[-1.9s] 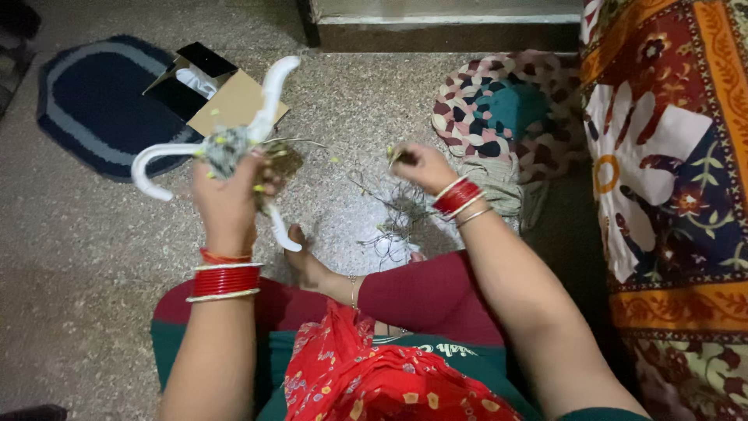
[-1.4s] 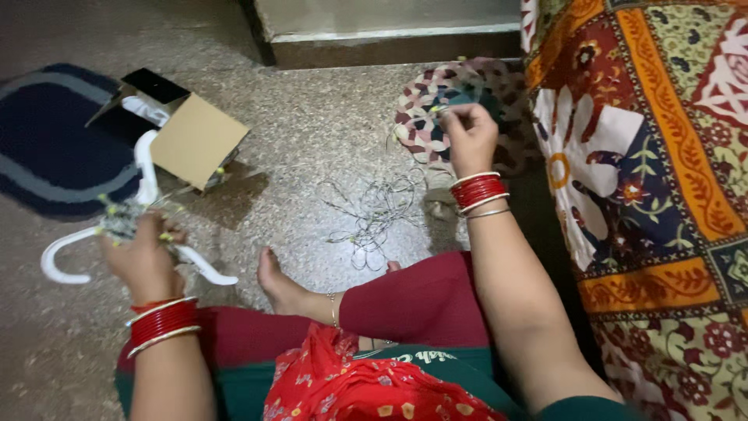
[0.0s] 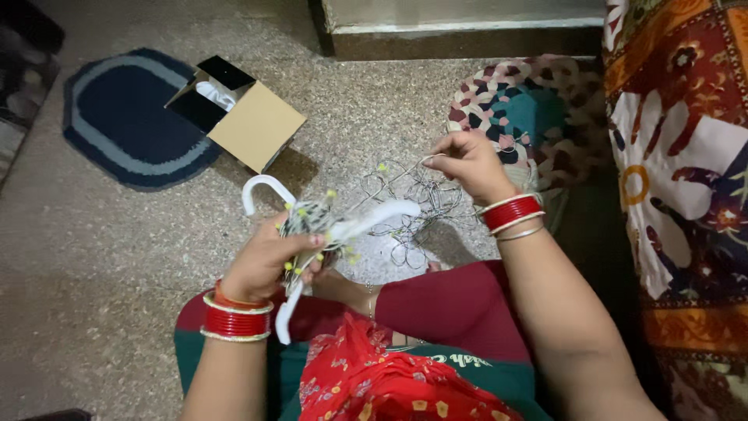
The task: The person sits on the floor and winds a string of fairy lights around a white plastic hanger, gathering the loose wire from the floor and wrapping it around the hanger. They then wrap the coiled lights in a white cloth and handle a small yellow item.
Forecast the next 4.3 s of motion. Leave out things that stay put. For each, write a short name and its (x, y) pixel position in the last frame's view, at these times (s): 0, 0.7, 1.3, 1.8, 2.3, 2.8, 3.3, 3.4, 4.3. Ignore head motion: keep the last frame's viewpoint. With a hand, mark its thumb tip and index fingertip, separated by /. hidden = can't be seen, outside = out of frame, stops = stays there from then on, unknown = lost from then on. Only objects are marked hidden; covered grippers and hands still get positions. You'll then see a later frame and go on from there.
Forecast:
white plastic hanger: (318, 232) (314, 169) (280, 180) (261, 157) (350, 223) (268, 176) (162, 178) (164, 178) (348, 224)
string of fairy lights: (311, 225) (310, 166) (298, 184) (257, 161) (347, 216) (271, 180) (164, 188) (167, 188) (348, 219)
left hand: (319, 237)/(322, 231) (328, 187)/(327, 194) (249, 176)/(287, 157) (290, 172)/(271, 159) (352, 242)/(353, 217) (252, 166)/(268, 159) (171, 175)/(141, 176) (177, 178)/(142, 185) (354, 246)/(351, 223)
right hand: (428, 161)/(432, 158) (389, 218)/(386, 207) (406, 158)/(408, 176) (381, 257)/(377, 242) (442, 153)/(443, 141) (370, 266)/(356, 252) (394, 220)/(389, 225) (411, 215)/(410, 222) (464, 144)/(463, 139)

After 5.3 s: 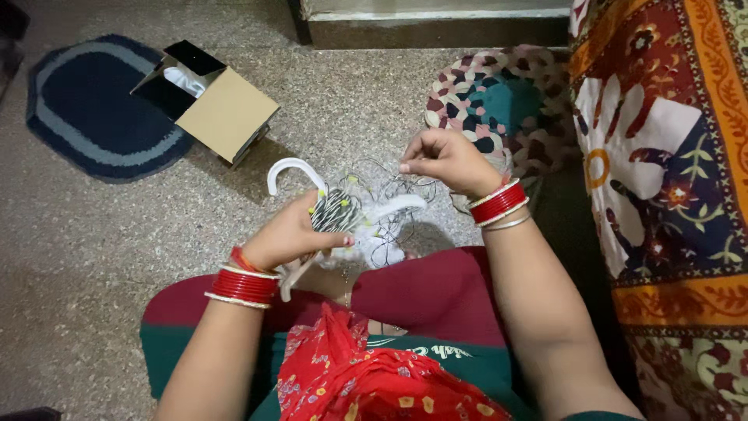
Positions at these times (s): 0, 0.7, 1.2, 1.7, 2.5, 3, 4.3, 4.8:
white plastic hanger: (334, 215) (188, 135) (316, 198) (269, 153) (303, 183) (281, 170) (126, 211) (206, 161)
string of fairy lights: (334, 212) (187, 138) (315, 196) (275, 150) (296, 180) (273, 169) (119, 212) (200, 161)
left hand: (345, 241)/(342, 209) (232, 145)/(204, 132) (331, 225)/(314, 186) (219, 144)/(273, 141) (323, 208)/(306, 183) (289, 176)/(276, 166) (92, 208)/(102, 206) (215, 161)/(201, 157)
right hand: (407, 169)/(410, 165) (344, 240)/(344, 236) (404, 163)/(412, 156) (352, 206)/(345, 190) (400, 167)/(404, 157) (396, 172)/(401, 163) (572, 133)/(568, 129) (371, 176)/(378, 147)

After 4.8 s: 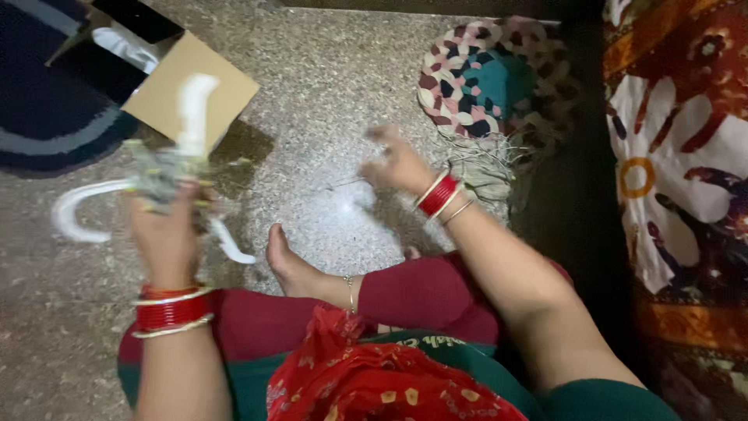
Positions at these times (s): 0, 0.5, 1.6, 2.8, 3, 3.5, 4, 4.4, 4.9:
white plastic hanger: (178, 175) (246, 195) (295, 189) (310, 190) (338, 220) (259, 187) (125, 180) (254, 166) (261, 170)
string of fairy lights: (169, 175) (244, 197) (294, 191) (313, 194) (343, 219) (267, 188) (127, 185) (244, 170) (259, 177)
left hand: (189, 175)/(170, 170) (267, 210)/(243, 210) (304, 202)/(296, 198) (349, 226)/(315, 180) (351, 254)/(341, 215) (227, 198)/(259, 167) (72, 184)/(112, 153) (302, 202)/(262, 178) (299, 207)/(261, 166)
right hand: (366, 171)/(371, 136) (376, 182)/(380, 179) (421, 162)/(426, 163) (391, 200)/(386, 188) (396, 202)/(395, 181) (361, 174)/(350, 200) (326, 250)/(333, 250) (371, 199)/(363, 200) (430, 169)/(423, 170)

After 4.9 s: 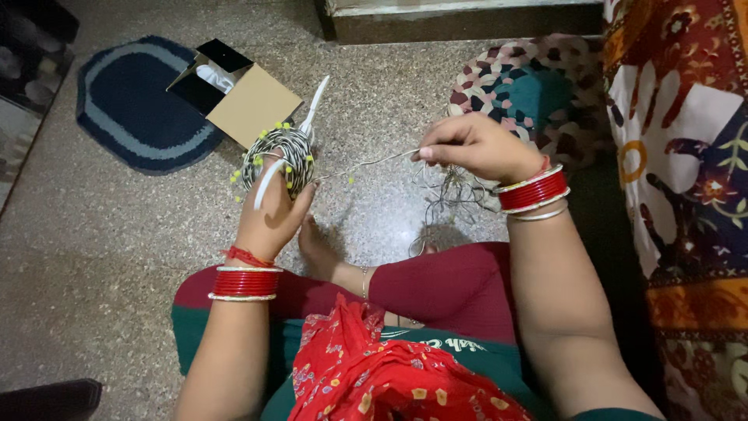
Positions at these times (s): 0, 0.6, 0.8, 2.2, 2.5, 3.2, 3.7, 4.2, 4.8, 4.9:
white plastic hanger: (285, 154) (326, 206) (286, 174) (247, 167) (182, 186) (159, 190) (170, 169) (162, 206) (139, 219) (140, 220)
string of fairy lights: (280, 158) (327, 201) (294, 180) (246, 173) (183, 187) (157, 186) (169, 170) (162, 203) (136, 213) (136, 214)
left hand: (314, 188)/(285, 152) (324, 206)/(329, 193) (251, 159)/(295, 150) (273, 191)/(248, 169) (219, 197)/(186, 187) (183, 195)/(142, 200) (196, 179)/(150, 182) (144, 199)/(154, 194) (117, 214)/(125, 212) (118, 210)/(123, 209)
right hand: (424, 156)/(421, 160) (416, 141)/(415, 132) (377, 174)/(380, 170) (537, 73)/(530, 84) (609, 90)/(603, 92) (538, 104)/(537, 104) (399, 210)/(402, 193) (463, 136)/(455, 121) (567, 126)/(568, 125) (559, 120)/(561, 118)

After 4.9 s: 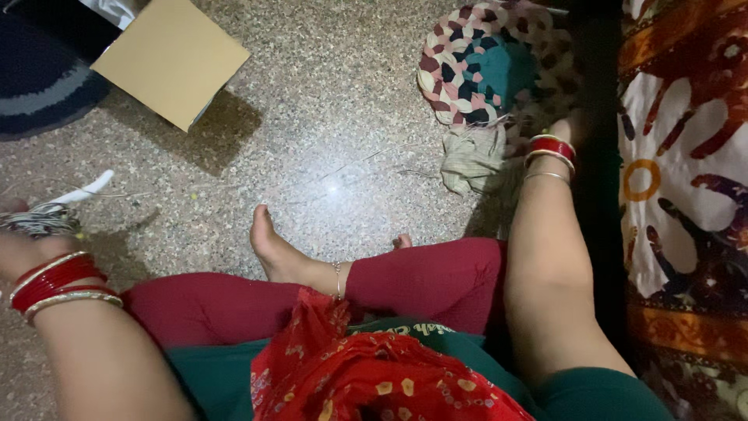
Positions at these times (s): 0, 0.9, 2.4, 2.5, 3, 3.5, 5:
white plastic hanger: (41, 216) (255, 178) (78, 167) (131, 151) (327, 241) (174, 163) (301, 198)
string of fairy lights: (39, 221) (250, 174) (79, 172) (131, 155) (325, 235) (169, 163) (301, 194)
left hand: (2, 206)/(10, 202) (293, 213)/(274, 197) (85, 175)/(77, 157) (193, 173)/(168, 153) (329, 283)/(326, 227) (89, 189)/(148, 126) (323, 205)/(299, 191)
right hand: (548, 107)/(548, 105) (315, 195)/(310, 172) (335, 249)/(345, 244) (353, 234)/(356, 224) (399, 186)/(398, 175) (322, 239)/(302, 215) (355, 209)/(358, 201)

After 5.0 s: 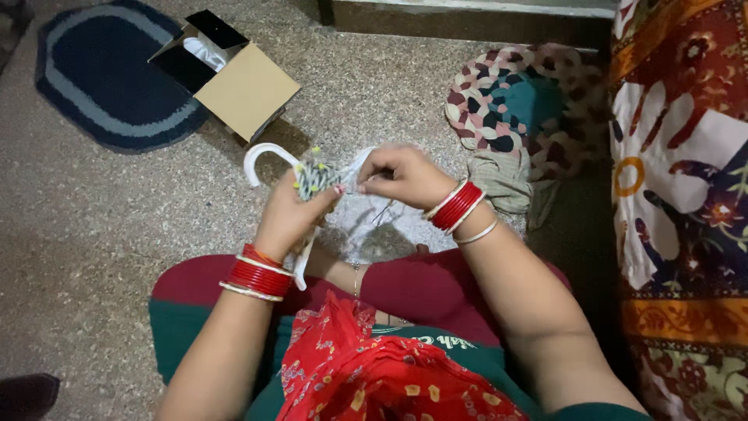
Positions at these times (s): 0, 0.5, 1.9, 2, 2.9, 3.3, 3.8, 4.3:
white plastic hanger: (318, 184) (281, 159) (279, 169) (270, 167) (263, 172) (295, 180) (296, 163) (221, 119)
string of fairy lights: (317, 178) (282, 160) (275, 164) (267, 162) (257, 171) (291, 177) (298, 173) (220, 124)
left hand: (335, 190)/(318, 179) (306, 170)/(276, 173) (293, 163)/(283, 166) (281, 159)/(275, 161) (266, 161)/(268, 166) (301, 173)/(302, 176) (261, 163)/(299, 151) (266, 143)/(232, 124)
right hand: (358, 190)/(362, 185) (356, 240)/(355, 234) (375, 163)/(372, 156) (386, 161)/(384, 155) (478, 116)/(481, 90) (351, 194)/(351, 190) (388, 149)/(391, 152) (359, 211)/(362, 208)

